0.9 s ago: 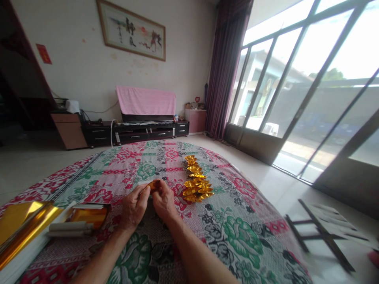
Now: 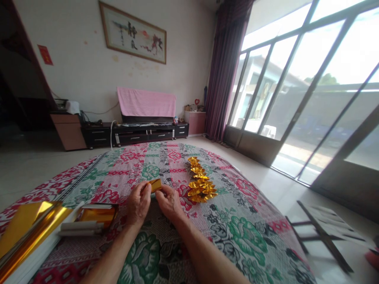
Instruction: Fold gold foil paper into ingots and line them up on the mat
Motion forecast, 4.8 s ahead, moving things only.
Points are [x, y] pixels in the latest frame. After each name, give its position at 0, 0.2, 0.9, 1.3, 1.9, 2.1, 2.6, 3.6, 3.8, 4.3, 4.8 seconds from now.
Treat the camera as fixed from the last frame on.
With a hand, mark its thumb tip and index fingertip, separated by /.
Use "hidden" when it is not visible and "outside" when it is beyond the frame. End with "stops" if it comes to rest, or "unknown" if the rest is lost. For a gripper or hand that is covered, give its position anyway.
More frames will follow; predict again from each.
left hand: [149, 185]/[150, 183] [149, 185]/[150, 182] [148, 184]/[146, 180] [148, 184]/[147, 182] [150, 184]/[148, 179] [151, 185]/[145, 174] [153, 185]/[148, 174] [152, 186]/[150, 185] stops
right hand: [160, 191]/[154, 194] [160, 189]/[156, 198] [158, 190]/[153, 192] [158, 190]/[154, 191] [159, 190]/[166, 176] [158, 190]/[160, 178] [162, 186]/[156, 187] stops

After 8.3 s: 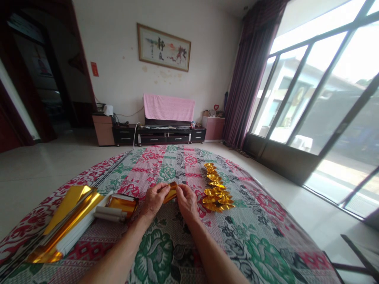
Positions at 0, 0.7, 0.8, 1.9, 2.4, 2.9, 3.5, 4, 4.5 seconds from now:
left hand: [170, 187]/[170, 188] [168, 184]/[169, 185] [168, 184]/[169, 185] [167, 184]/[168, 181] [166, 183]/[168, 180] [166, 183]/[167, 181] [167, 183]/[168, 183] [170, 186]/[173, 186] [173, 190]/[175, 190]
right hand: [179, 187]/[176, 187] [178, 187]/[175, 187] [178, 187]/[175, 186] [173, 191]/[172, 192] [169, 195]/[169, 193] [169, 197]/[170, 195] [174, 190]/[175, 200] [180, 188]/[180, 181] [178, 196]/[174, 193]

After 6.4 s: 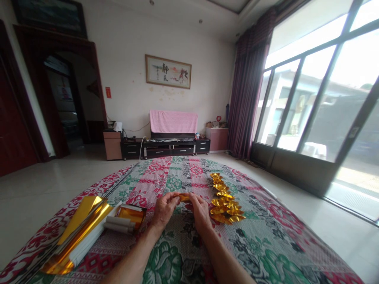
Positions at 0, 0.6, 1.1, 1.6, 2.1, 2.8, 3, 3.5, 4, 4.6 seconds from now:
right hand: [190, 193]/[184, 194] [188, 194]/[184, 194] [188, 195]/[186, 191] [187, 195]/[186, 192] [187, 195]/[186, 193] [188, 195]/[186, 194] [188, 195]/[186, 194] [186, 197]/[184, 197] stops

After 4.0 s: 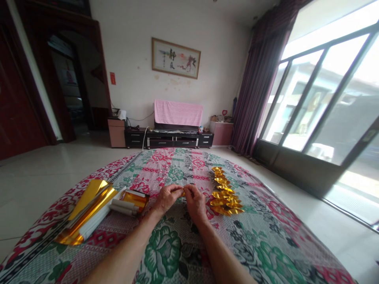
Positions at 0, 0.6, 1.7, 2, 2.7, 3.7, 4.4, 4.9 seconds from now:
left hand: [183, 190]/[184, 189] [182, 189]/[184, 189] [180, 188]/[181, 189] [179, 187]/[181, 190] [183, 192]/[183, 188] [183, 190]/[180, 178] [183, 190]/[182, 190] [182, 191]/[183, 191]

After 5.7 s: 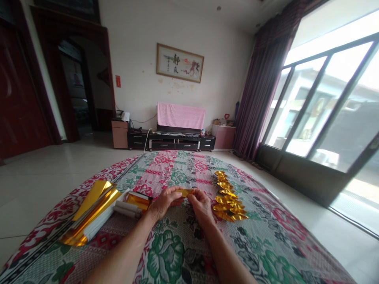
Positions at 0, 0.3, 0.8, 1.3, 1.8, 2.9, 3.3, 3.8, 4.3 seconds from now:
left hand: [181, 194]/[185, 190] [184, 191]/[184, 195] [182, 192]/[182, 195] [186, 194]/[185, 199] [183, 192]/[182, 196] [183, 194]/[181, 198] [175, 185]/[176, 191] [180, 188]/[182, 188] [182, 192]/[183, 188]

